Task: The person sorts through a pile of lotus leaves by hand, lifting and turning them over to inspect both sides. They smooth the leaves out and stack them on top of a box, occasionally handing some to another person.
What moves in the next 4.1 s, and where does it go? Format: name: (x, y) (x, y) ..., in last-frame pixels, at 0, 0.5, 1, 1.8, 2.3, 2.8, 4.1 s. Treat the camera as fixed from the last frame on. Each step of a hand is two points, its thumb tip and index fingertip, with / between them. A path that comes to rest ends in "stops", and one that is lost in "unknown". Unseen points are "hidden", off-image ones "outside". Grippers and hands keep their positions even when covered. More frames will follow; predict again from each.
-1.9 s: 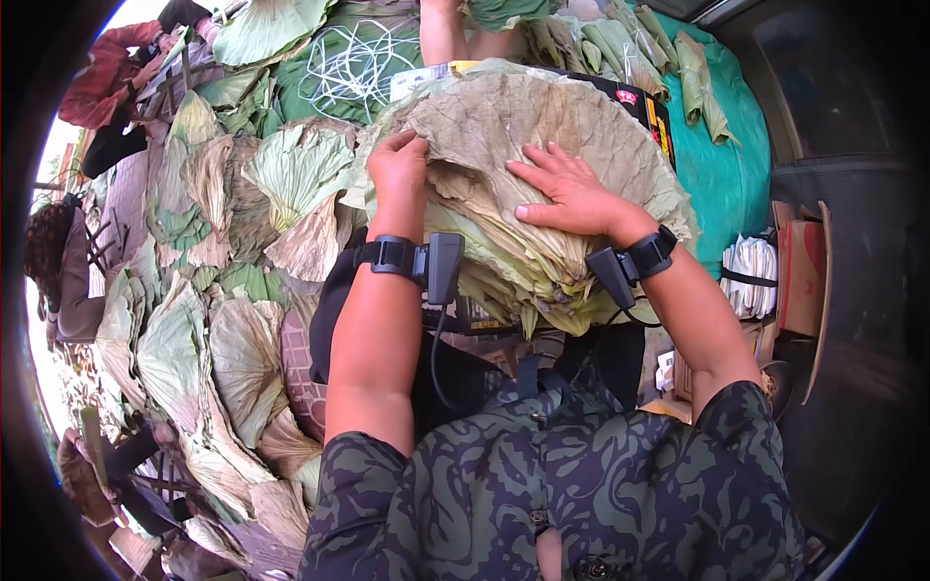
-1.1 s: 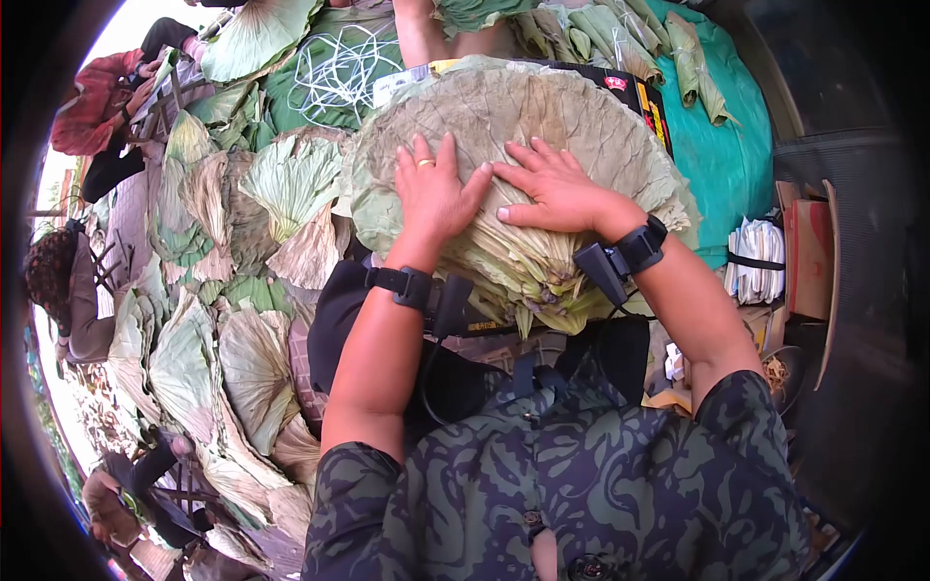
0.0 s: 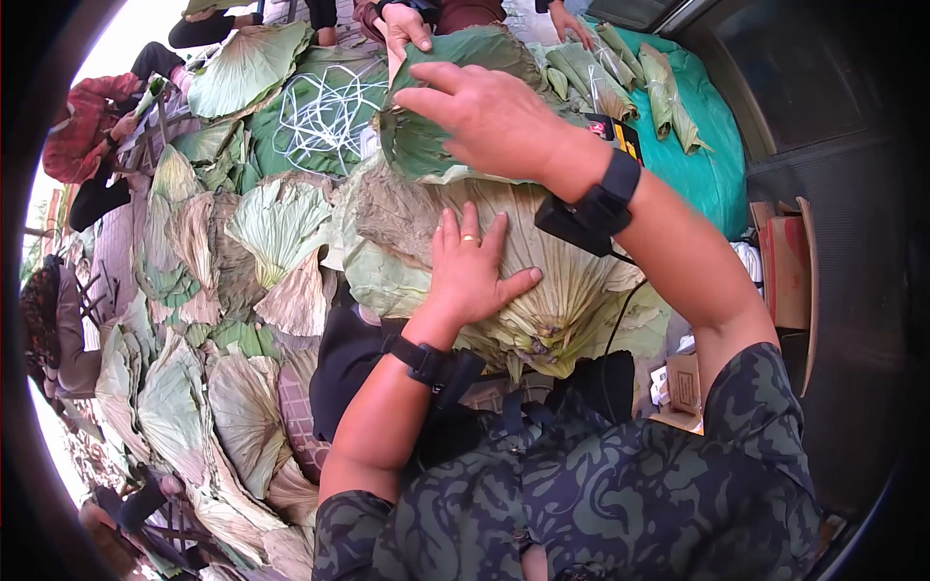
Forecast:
large pale green lotus leaf: (458, 109) (522, 98) (614, 145) (549, 198) (531, 216) (553, 201) (515, 202)
left hand: (535, 275)/(497, 213) (537, 274)/(501, 213) (502, 205)/(528, 198) (498, 211)/(488, 183) (469, 255)/(452, 231) (485, 248)/(433, 201) (450, 210)/(412, 178)
right hand: (448, 127)/(405, 95) (473, 63)/(486, 46) (656, 265)/(684, 271) (605, 312)/(603, 291) (542, 288)/(551, 232) (513, 279)/(518, 230) (532, 261)/(527, 221)

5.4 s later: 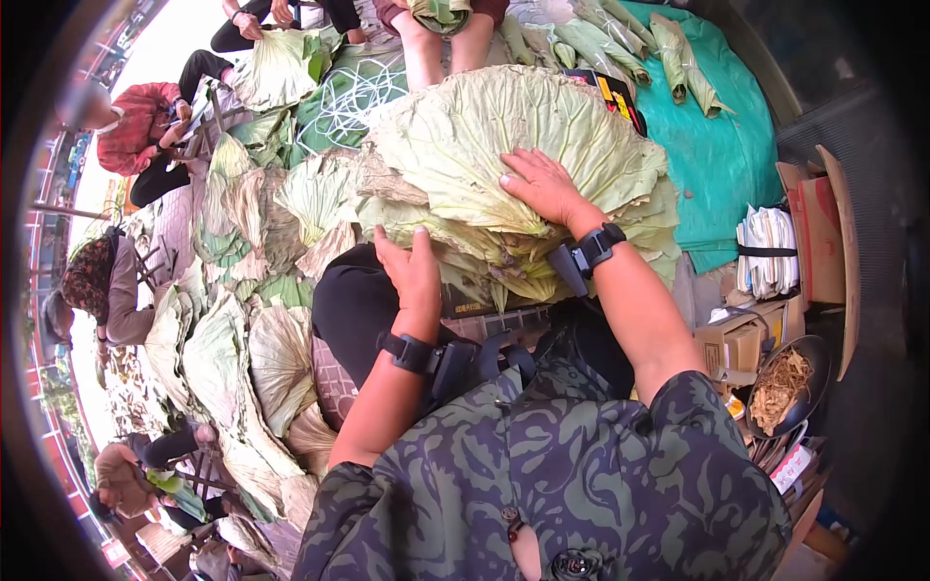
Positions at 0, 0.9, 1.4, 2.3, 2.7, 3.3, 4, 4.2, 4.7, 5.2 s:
large pale green lotus leaf: hidden (455, 142) (412, 139) stops
fan-shaped light green lotus leaf: hidden hidden (415, 8) (415, 8) (415, 8) (473, 36) (523, 133) (518, 136) (519, 149) (522, 148)
left hand: (415, 230)/(384, 232) (525, 212)/(524, 180) (527, 217)/(525, 184) (523, 215)/(520, 181) (521, 214)/(518, 182) (520, 215)/(517, 181) (504, 205)/(488, 163) (461, 161)/(441, 139) (475, 177)/(474, 165) (517, 212)/(515, 172)

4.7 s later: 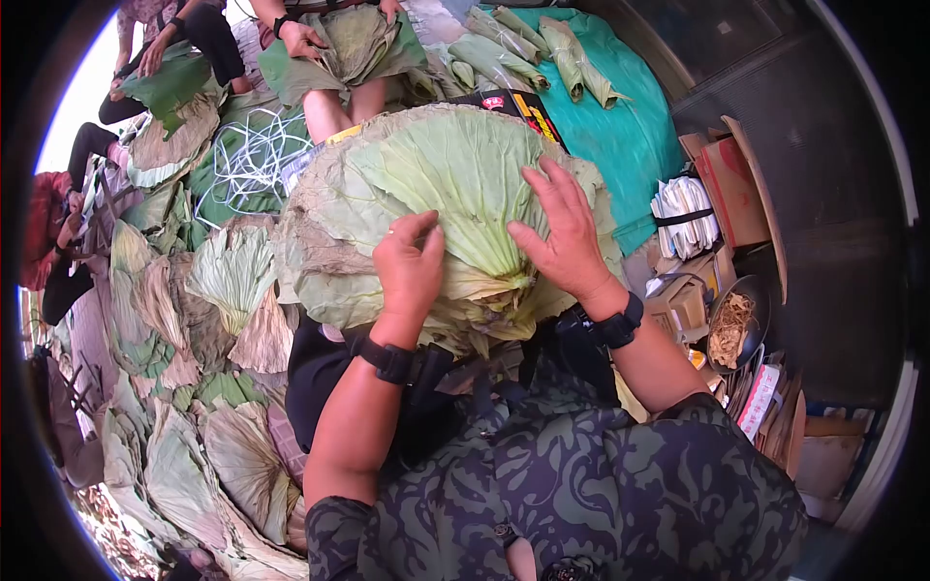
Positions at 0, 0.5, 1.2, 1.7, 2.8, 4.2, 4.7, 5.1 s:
fan-shaped light green lotus leaf: (458, 186) (464, 172) (465, 172) (471, 176) (452, 268) stops
grey-brown dried lotus leaf: hidden hidden (371, 38) (371, 38) (371, 38) (450, 60) (433, 152) (434, 170)
left hand: (436, 230)/(431, 216) (492, 259)/(474, 216) unknown
right hand: (514, 223)/(530, 168) (511, 207)/(504, 182) (534, 164)/(551, 147) (553, 178)/(556, 166) (533, 193)/(542, 165) (536, 115)/(524, 104) (518, 168)/(520, 156) (524, 194)/(539, 153)

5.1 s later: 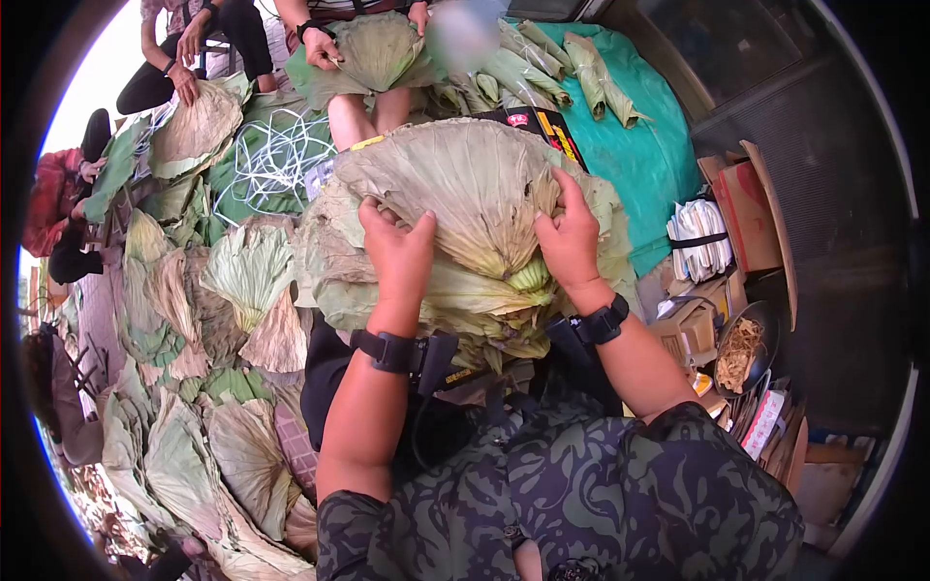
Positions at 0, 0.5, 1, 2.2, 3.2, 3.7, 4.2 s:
grey-brown dried lotus leaf: (458, 186) (442, 186) (454, 188) (458, 186) (385, 195) stops
beige-green dried lotus leaf: (378, 48) (378, 48) (378, 48) (378, 48) (437, 51) (479, 78) (474, 190)
left hand: (428, 213)/(378, 195) (427, 221)/(370, 191) (394, 248)/(380, 215) (489, 256)/(475, 221) (494, 257)/(478, 223) (474, 220)/(433, 180) (454, 226)/(408, 184)
right hand: (545, 216)/(562, 175) (479, 239)/(475, 197) (471, 257)/(466, 221) (570, 189)/(574, 174) (444, 68)/(458, 61) (536, 143)/(526, 138) (547, 221)/(554, 197)

